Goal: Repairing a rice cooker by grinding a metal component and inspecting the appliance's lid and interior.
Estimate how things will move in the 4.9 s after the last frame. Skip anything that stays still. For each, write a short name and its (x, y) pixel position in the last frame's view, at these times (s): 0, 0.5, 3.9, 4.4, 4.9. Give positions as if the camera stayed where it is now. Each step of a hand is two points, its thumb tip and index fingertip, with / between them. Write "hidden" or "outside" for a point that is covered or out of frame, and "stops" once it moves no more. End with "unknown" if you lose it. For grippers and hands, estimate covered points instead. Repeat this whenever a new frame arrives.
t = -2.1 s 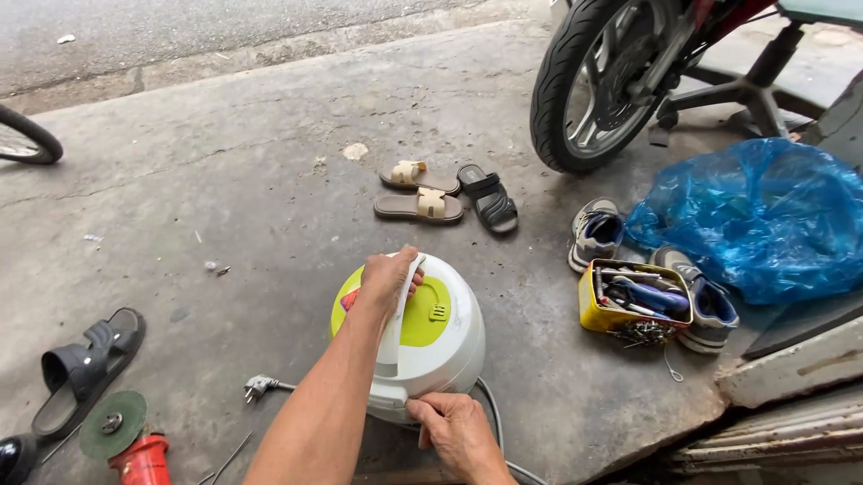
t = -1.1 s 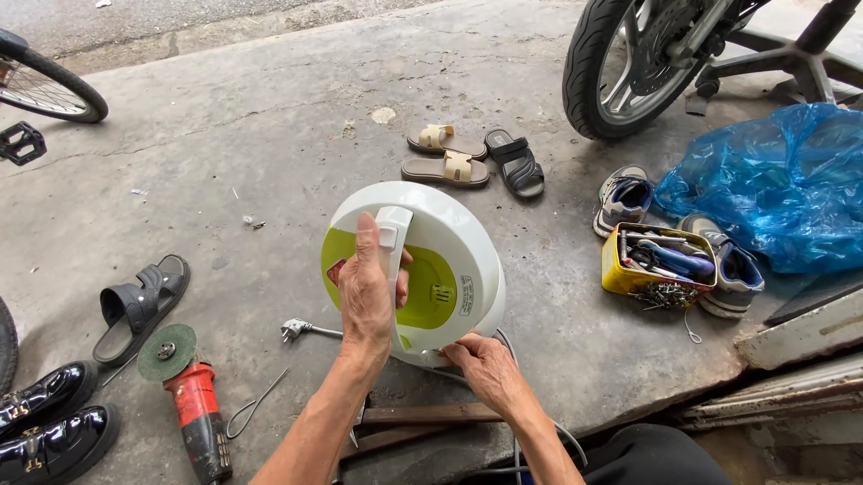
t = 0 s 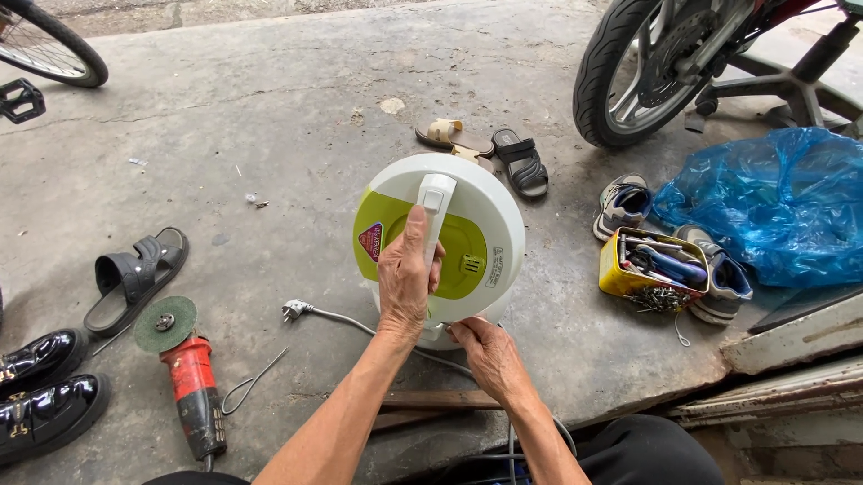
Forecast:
white and green rice cooker: (440, 253) (440, 251) (404, 266) (403, 258) (407, 253)
thin bent metal hinge wire: (446, 325) (382, 364) stops
right hand: (456, 326)/(443, 328) (503, 322)/(496, 326) (466, 291)/(459, 274) (436, 298)/(436, 284) (480, 244)/(473, 221)

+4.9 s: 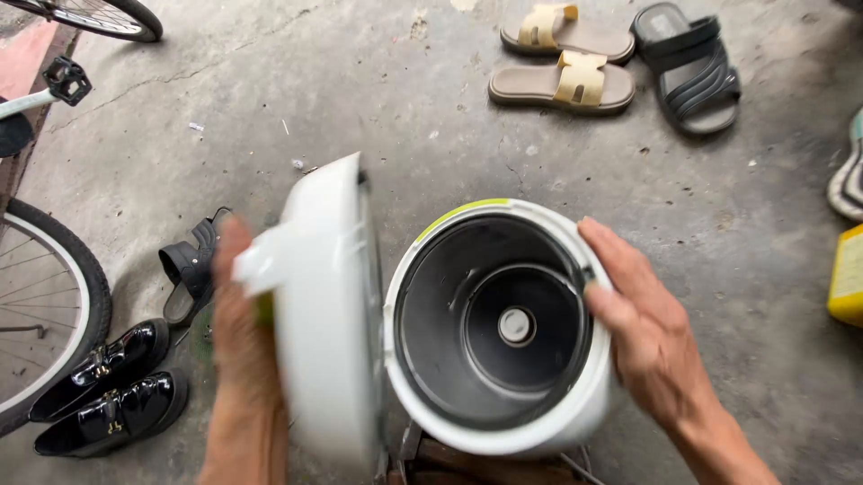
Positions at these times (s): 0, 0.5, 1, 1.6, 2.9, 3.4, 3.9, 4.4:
white and green rice cooker: (452, 323) (521, 377) (486, 384) (450, 365) (490, 318) (466, 324) (414, 361) (411, 381)
left hand: (226, 225)/(299, 239) (508, 280)/(509, 312) (369, 435)/(377, 395) (455, 453)/(419, 416) (472, 435)/(405, 306) (466, 439)/(380, 305) (458, 456)/(372, 308) (458, 454)/(379, 314)
right hand: (595, 292)/(585, 232) (751, 260)/(699, 233) (472, 283)/(535, 243) (461, 281)/(521, 212) (544, 173)/(528, 188) (538, 149)/(510, 189) (375, 281)/(407, 299) (356, 444)/(377, 411)

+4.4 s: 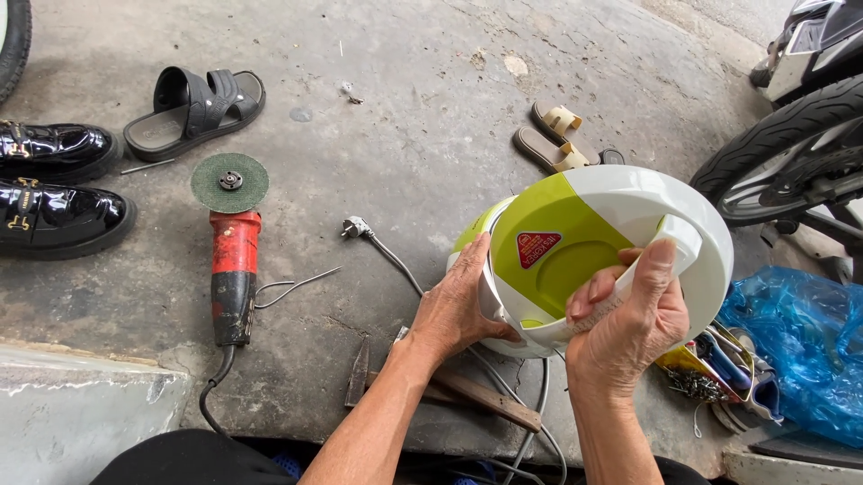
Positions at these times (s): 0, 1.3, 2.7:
white and green rice cooker: (580, 265) (589, 279) (567, 297)
left hand: (523, 341)/(488, 234) (503, 339)/(504, 257) (515, 257)/(534, 300)
right hand: (672, 250)/(624, 256) (623, 278)/(600, 291) (636, 315)/(633, 316)

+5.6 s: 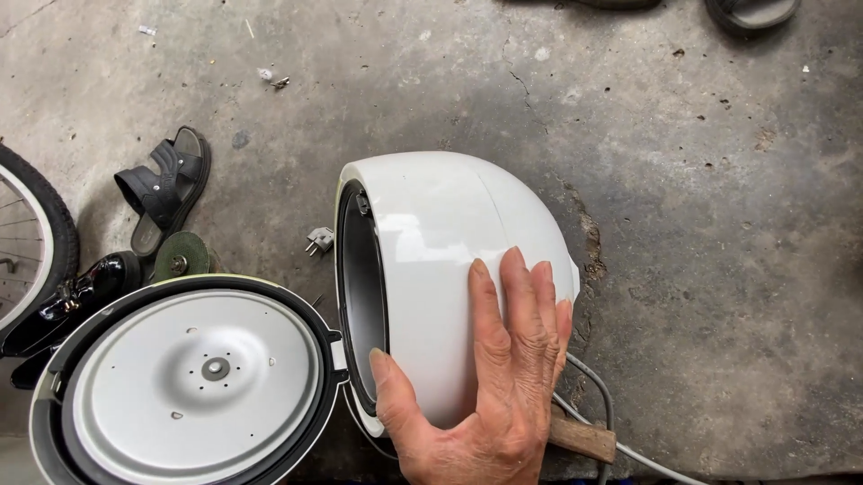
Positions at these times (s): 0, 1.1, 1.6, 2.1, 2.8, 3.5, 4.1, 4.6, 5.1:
white and green rice cooker: (391, 310) (478, 330) (465, 339) (475, 334) (470, 376) (516, 295) (497, 293) (487, 311) (488, 312)
left hand: (221, 465)/outside (181, 225)/(229, 323) (199, 265)/(195, 349) (180, 255)/(203, 318) (189, 344)/(250, 254) (341, 279)/(335, 192) (245, 299)/(239, 252) (249, 287)/(240, 241) (238, 297)/(248, 221)
right hand: (377, 357)/(482, 274) (670, 419)/(703, 342) (648, 407)/(649, 353) (668, 409)/(648, 372) (779, 428)/outside (667, 301)/(682, 277) (671, 285)/(697, 267) (688, 309)/(700, 283) (704, 307)/(708, 302)

